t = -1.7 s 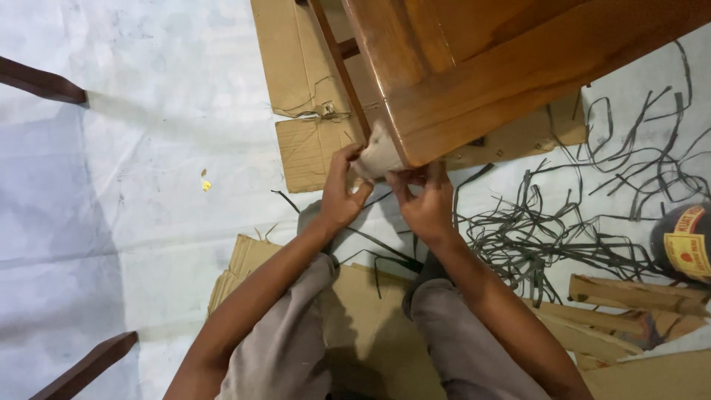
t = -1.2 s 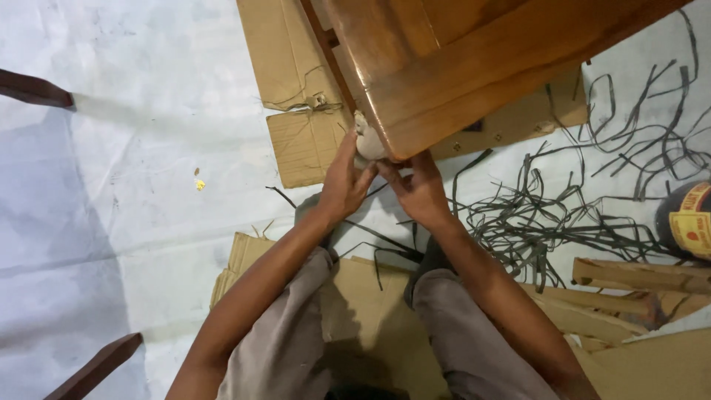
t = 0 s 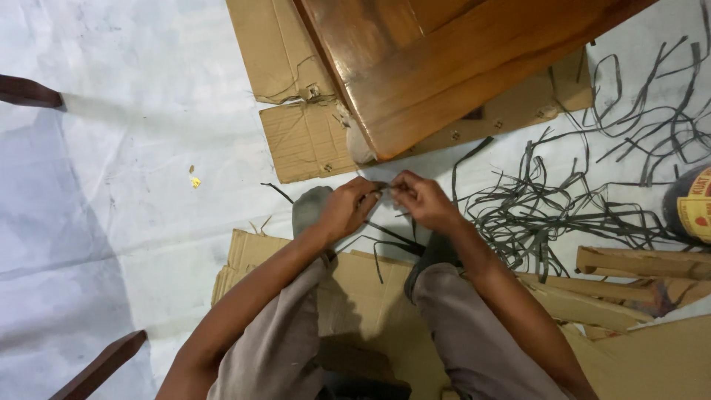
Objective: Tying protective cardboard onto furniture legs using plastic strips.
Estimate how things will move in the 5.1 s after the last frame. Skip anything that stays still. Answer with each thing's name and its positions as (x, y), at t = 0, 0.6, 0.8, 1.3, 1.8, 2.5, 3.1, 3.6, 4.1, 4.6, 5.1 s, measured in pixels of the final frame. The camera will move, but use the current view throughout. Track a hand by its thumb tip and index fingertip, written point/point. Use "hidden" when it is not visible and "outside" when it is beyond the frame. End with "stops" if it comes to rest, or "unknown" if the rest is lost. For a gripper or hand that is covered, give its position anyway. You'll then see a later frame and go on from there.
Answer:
light brown cardboard wrap: (358, 144) (358, 144) (358, 144) (358, 144) (359, 139) (364, 138) (361, 142) (358, 155) stops
black plastic strip: (383, 187) (395, 181) (400, 194) (394, 169) (431, 156) (377, 136) (329, 118) (289, 143) (306, 163) (321, 177) (336, 179)
left hand: (377, 198)/(383, 185) (348, 169)/(353, 176) (379, 198)/(382, 199) (361, 179)/(344, 166) (413, 160)/(350, 89) (410, 158)/(393, 102) (379, 152)/(376, 102) (339, 123)/(344, 99) (337, 141)/(336, 142) (351, 150)/(351, 148) (360, 156)/(354, 152)
right hand: (393, 194)/(394, 192) (436, 181)/(436, 186) (405, 207)/(400, 184) (432, 183)/(433, 182) (449, 135)/(446, 135) (424, 159)/(418, 128) (361, 157)/(370, 127) (362, 155)/(366, 130) (361, 162)/(367, 131) (388, 161)/(416, 118) (407, 156)/(415, 156)

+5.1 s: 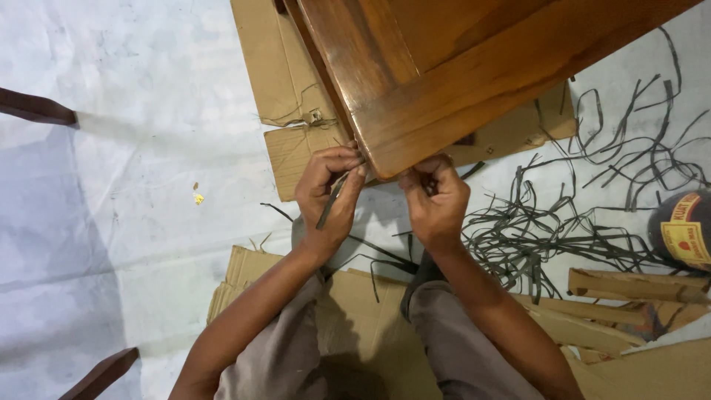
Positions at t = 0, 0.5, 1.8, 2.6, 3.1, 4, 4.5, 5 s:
black plastic strip: (337, 191) (372, 175) (367, 172) (367, 177) (367, 169) (368, 166) (364, 168) (372, 174)
left hand: (360, 169)/(355, 165) (371, 186)/(364, 182) (361, 190)/(359, 190) (365, 195)/(360, 197) (344, 168)/(362, 175) (366, 186)/(368, 177) (365, 191)/(359, 187) (359, 180)/(356, 179)
right hand: (405, 170)/(413, 170) (386, 186)/(383, 179) (378, 186)/(374, 182) (388, 197)/(379, 180) (379, 193)/(379, 181) (384, 184)/(381, 172) (382, 191)/(380, 182) (395, 179)/(395, 163)

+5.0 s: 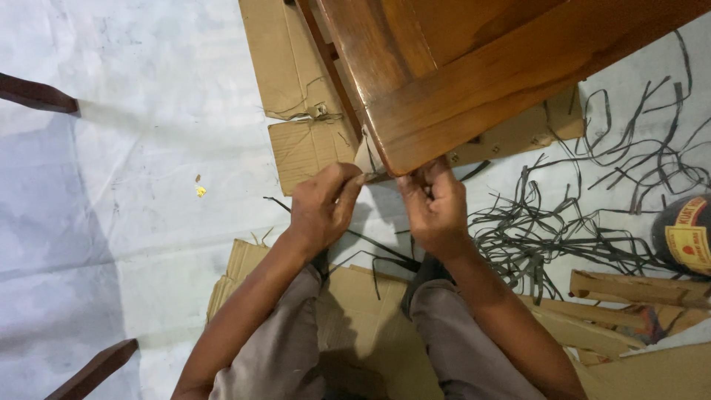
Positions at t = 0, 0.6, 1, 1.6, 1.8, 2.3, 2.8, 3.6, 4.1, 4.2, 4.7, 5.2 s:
black plastic strip: (375, 172) (374, 159) (371, 159) (378, 167) (380, 166) (377, 165) (377, 161) (378, 158) (377, 156) (377, 156) (382, 162) (383, 163)
left hand: (362, 178)/(359, 177) (355, 154)/(352, 153) (350, 156)/(350, 151) (365, 188)/(363, 184) (374, 194)/(372, 192) (374, 196)/(372, 190) (372, 173)/(372, 163) (376, 174)/(376, 170) (374, 171)/(373, 165) (373, 172)/(373, 164) (376, 176)/(371, 163) (375, 174)/(367, 170)
right hand: (399, 177)/(400, 162) (402, 179)/(398, 167) (405, 173)/(403, 162) (407, 176)/(398, 171) (404, 180)/(390, 171) (383, 183)/(378, 170) (389, 179)/(387, 168) (394, 176)/(396, 169) (386, 181)/(390, 171) (390, 178)/(393, 171) (391, 189)/(387, 173) (386, 187)/(386, 178)

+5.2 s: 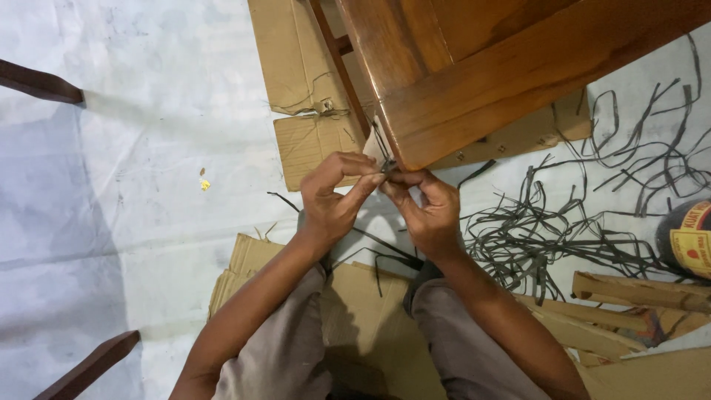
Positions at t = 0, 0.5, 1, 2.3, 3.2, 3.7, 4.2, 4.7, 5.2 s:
black plastic strip: (387, 164) (380, 160) (383, 176) (394, 144) stops
black plastic strip: hidden hidden hidden (406, 221) (392, 193) (455, 123) (439, 133) (423, 143) (381, 176)
left hand: (378, 175)/(370, 171) (362, 151)/(361, 151) (359, 140)/(358, 143) (403, 212)/(389, 207) (373, 193)/(374, 190) (343, 133)/(341, 124) (364, 120)/(368, 109) (359, 151)/(362, 153) (375, 177)/(375, 176)
right hand: (389, 188)/(389, 179) (403, 177)/(407, 164) (406, 196)/(407, 197) (420, 221)/(415, 213) (406, 207)/(407, 201) (460, 142)/(464, 144) (422, 120)/(428, 105) (435, 160)/(430, 164) (391, 197)/(389, 193)

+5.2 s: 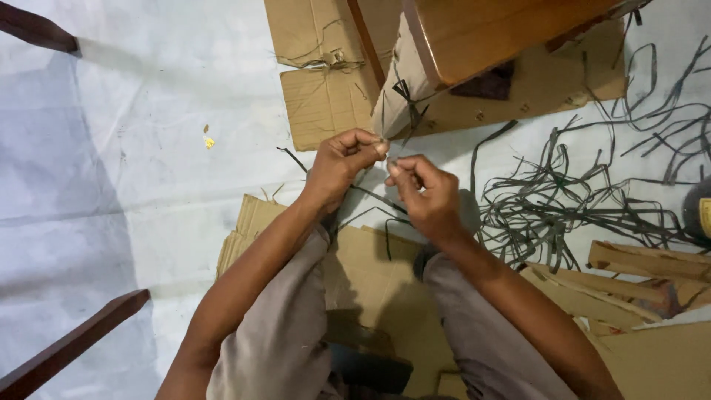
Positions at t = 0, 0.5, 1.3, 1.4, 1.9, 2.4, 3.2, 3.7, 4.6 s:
black plastic strip: (388, 147) (389, 145) (398, 133) (399, 132) (391, 134) (392, 123) (394, 121) (390, 131) (400, 121)
left hand: (381, 148)/(381, 147) (385, 158)/(387, 160) (388, 162)/(390, 155) (388, 163)/(390, 156) (384, 154)/(381, 151) (380, 129)/(393, 132) (390, 145)/(394, 138) (384, 151)/(382, 142) (372, 122)/(375, 114)
right hand: (397, 169)/(395, 165) (380, 179)/(384, 174) (402, 147)/(402, 150) (405, 148)/(405, 151) (405, 149)/(399, 134) (401, 150)/(399, 138) (404, 144)/(402, 134) (403, 151)/(398, 140) (432, 147)/(426, 127)

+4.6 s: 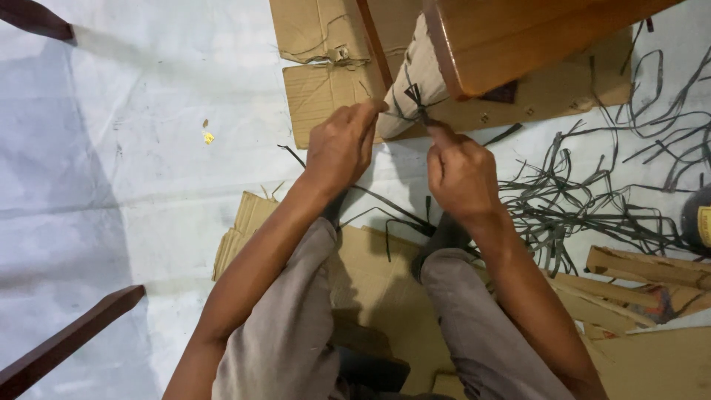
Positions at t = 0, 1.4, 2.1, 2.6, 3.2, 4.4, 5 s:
left hand: (375, 118)/(378, 110) (374, 140)/(383, 131) (385, 119)/(387, 116) (395, 117)/(395, 117) (396, 119)/(392, 119) (392, 129)/(388, 113) (391, 126)/(393, 122)
right hand: (435, 145)/(430, 125) (427, 154)/(419, 135) (402, 134)/(399, 119) (403, 131)/(407, 122) (410, 124)/(419, 122) (402, 134)/(402, 126) (402, 136)/(402, 129)

